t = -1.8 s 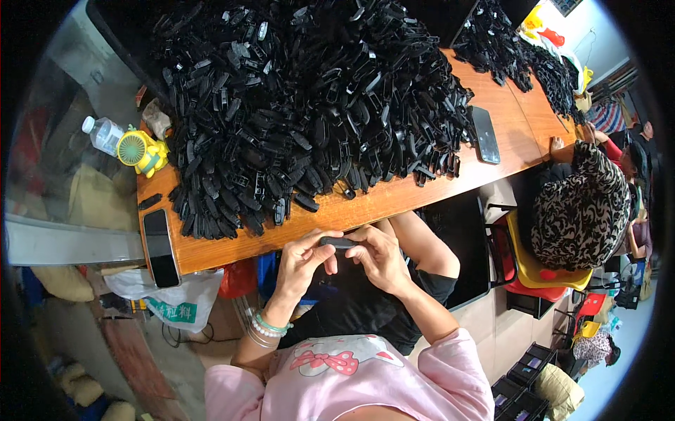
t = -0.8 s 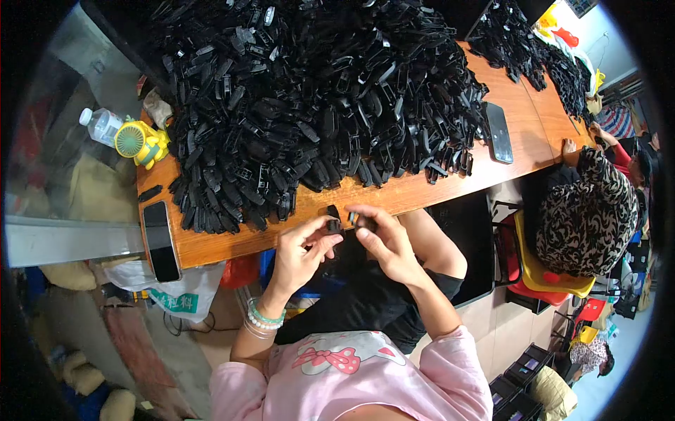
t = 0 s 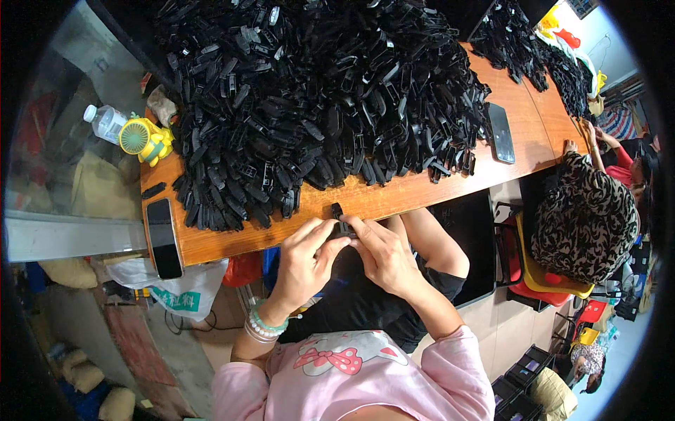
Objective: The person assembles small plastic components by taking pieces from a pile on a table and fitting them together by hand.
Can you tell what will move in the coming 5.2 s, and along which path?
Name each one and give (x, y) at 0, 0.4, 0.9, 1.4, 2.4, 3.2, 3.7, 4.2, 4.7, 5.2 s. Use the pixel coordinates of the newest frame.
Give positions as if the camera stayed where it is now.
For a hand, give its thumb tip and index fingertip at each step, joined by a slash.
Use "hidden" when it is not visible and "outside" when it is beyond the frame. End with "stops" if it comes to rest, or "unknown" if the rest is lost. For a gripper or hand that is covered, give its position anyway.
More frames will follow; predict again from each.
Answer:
black plastic clip frame: (348, 229) (350, 244) hidden hidden hidden hidden hidden hidden hidden hidden
black plastic clip piece: (337, 210) (337, 210) (333, 228) hidden hidden hidden hidden hidden hidden hidden
black plastic clip cover: hidden hidden (313, 181) (316, 177) (347, 215) (339, 232) hidden hidden hidden hidden
black plastic clip frame: hidden hidden hidden (391, 161) (363, 214) (352, 234) hidden hidden hidden hidden
black plastic clip frame: hidden hidden hidden hidden (354, 193) (354, 193) (354, 193) (368, 205) (380, 201) (358, 230)
black plastic clip cover: hidden hidden hidden hidden hidden hidden hidden (337, 193) (338, 206) (345, 229)
left hand: (342, 241)/(334, 224) (337, 251)/(341, 233) (323, 242)/(340, 228) (317, 192)/(316, 184) (348, 226)/(350, 210) (343, 237)/(341, 218) (323, 189)/(330, 168) (332, 197)/(331, 187) (347, 214)/(339, 200) (348, 238)/(341, 222)
right hand: (351, 244)/(343, 214) (354, 244)/(355, 239) (371, 218)/(367, 218) (387, 157)/(396, 146) (364, 225)/(363, 190) (348, 250)/(348, 224) (347, 216)/(361, 199) (364, 209)/(374, 204) (379, 205)/(377, 188) (357, 240)/(355, 218)

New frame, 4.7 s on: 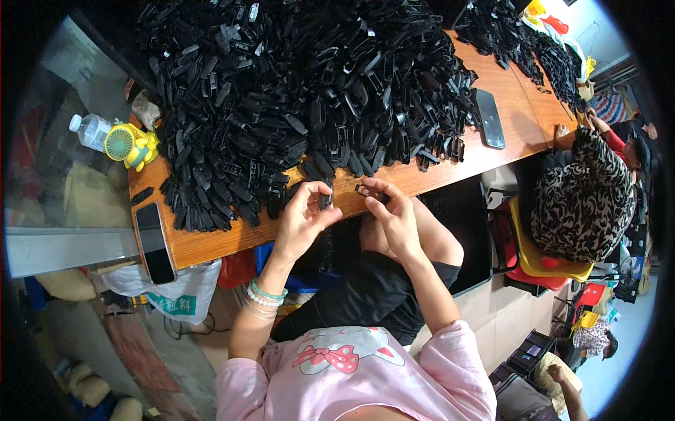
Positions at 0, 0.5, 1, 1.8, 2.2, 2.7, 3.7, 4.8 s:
black plastic clip frame: (368, 192) (345, 223) (338, 230) hidden hidden hidden hidden hidden
black plastic clip cover: (325, 200) (333, 223) (330, 228) hidden hidden hidden hidden hidden
black plastic clip cover: hidden (273, 202) (273, 202) (270, 199) (284, 197) (287, 217) (316, 228) hidden
black plastic clip frame: hidden hidden hidden hidden (349, 134) (361, 172) (337, 227) hidden
left hand: (334, 207)/(326, 194) (336, 232)/(328, 216) (336, 238)/(329, 223) (280, 204)/(266, 200) (299, 205)/(286, 200) (300, 215)/(285, 206) (320, 236)/(313, 220) (293, 231)/(286, 222)
right hand: (367, 196)/(364, 179) (346, 234)/(343, 211) (344, 242)/(338, 214) (342, 159)/(348, 152) (340, 126)/(348, 123) (362, 178)/(364, 148) (339, 239)/(331, 219) (329, 255)/(330, 230)

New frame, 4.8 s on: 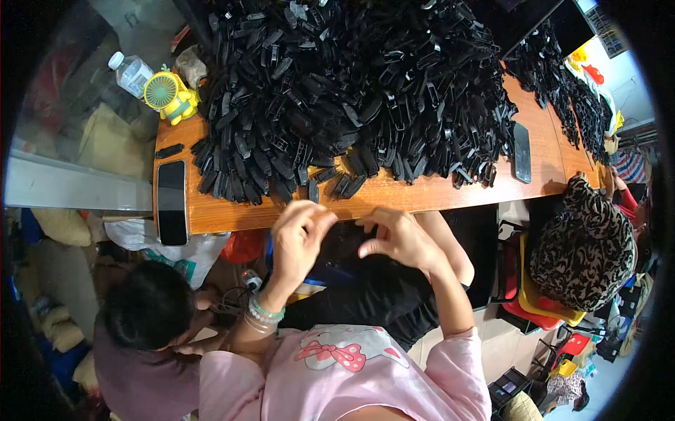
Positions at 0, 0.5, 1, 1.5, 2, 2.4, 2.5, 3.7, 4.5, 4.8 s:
black plastic clip cover: (313, 191) (313, 192) (329, 203) (370, 225) (363, 228) (363, 231) (362, 230) hidden hidden hidden
black plastic clip frame: hidden hidden (417, 138) (416, 174) (386, 226) (376, 232) (375, 231) hidden hidden hidden
black plastic clip cover: (326, 175) (326, 175) (326, 175) (326, 175) (326, 175) (326, 175) (326, 175) (331, 176) (361, 223) (366, 225)
black plastic clip frame: hidden hidden hidden hidden hidden hidden hidden (407, 134) (384, 221) (378, 228)
left hand: (327, 218)/(322, 208) (314, 200)/(306, 199) (328, 215)/(322, 213) (372, 232)/(366, 218) (362, 238)/(356, 222) (365, 241)/(357, 224) (365, 239)/(357, 223) (331, 183)/(324, 172) (364, 237)/(357, 218) (372, 236)/(365, 220)
right hand: (358, 250)/(363, 225) (391, 121)/(386, 109) (407, 133)/(415, 134) (420, 165)/(417, 143) (380, 239)/(375, 215) (379, 242)/(374, 217) (377, 242)/(373, 216) (397, 127)/(403, 127) (385, 232)/(378, 208) (384, 237)/(376, 212)

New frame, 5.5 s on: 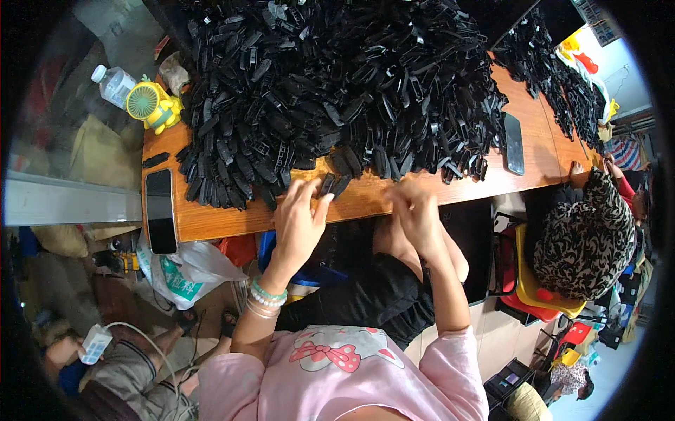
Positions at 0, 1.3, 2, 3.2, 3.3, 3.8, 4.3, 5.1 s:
black plastic clip cover: (327, 184) (359, 225) (356, 229) (358, 225) (357, 233) hidden hidden hidden
black plastic clip frame: hidden (385, 224) (372, 232) (368, 230) (366, 237) hidden hidden hidden
black plastic clip cover: (341, 185) (341, 185) (341, 185) (341, 185) (341, 185) (341, 185) (323, 188) (349, 227)
black plastic clip frame: hidden hidden hidden hidden hidden hidden (372, 132) (369, 228)
left hand: (331, 194)/(323, 186) (361, 236)/(360, 219) (359, 240)/(352, 224) (353, 227)/(358, 212) (351, 235)/(355, 217) (346, 205)/(340, 190) (315, 196)/(319, 179) (349, 239)/(343, 221)
right hand: (391, 195)/(388, 192) (386, 232)/(378, 205) (376, 248)/(369, 217) (360, 242)/(368, 206) (359, 249)/(364, 220) (367, 219)/(365, 210) (374, 142)/(371, 132) (373, 238)/(366, 213)

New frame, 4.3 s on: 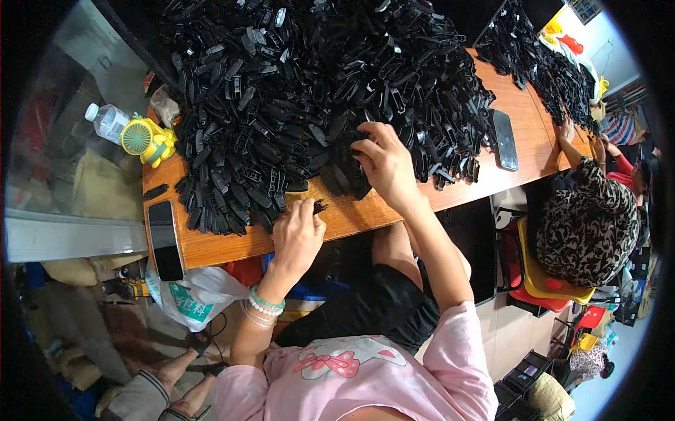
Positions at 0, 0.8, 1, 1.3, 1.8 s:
black plastic clip cover: (317, 206) (342, 245) (345, 246) (349, 245) (344, 241)
black plastic clip frame: (359, 147) (362, 243) (363, 244) (363, 244) (357, 240)
left hand: (310, 214)/(312, 198) (344, 255)/(337, 239) (346, 258)/(339, 242) (351, 254)/(341, 239) (349, 245)/(349, 224)
right hand: (362, 157)/(357, 147) (367, 253)/(358, 229) (367, 255)/(359, 231) (366, 255)/(360, 228) (361, 247)/(358, 221)

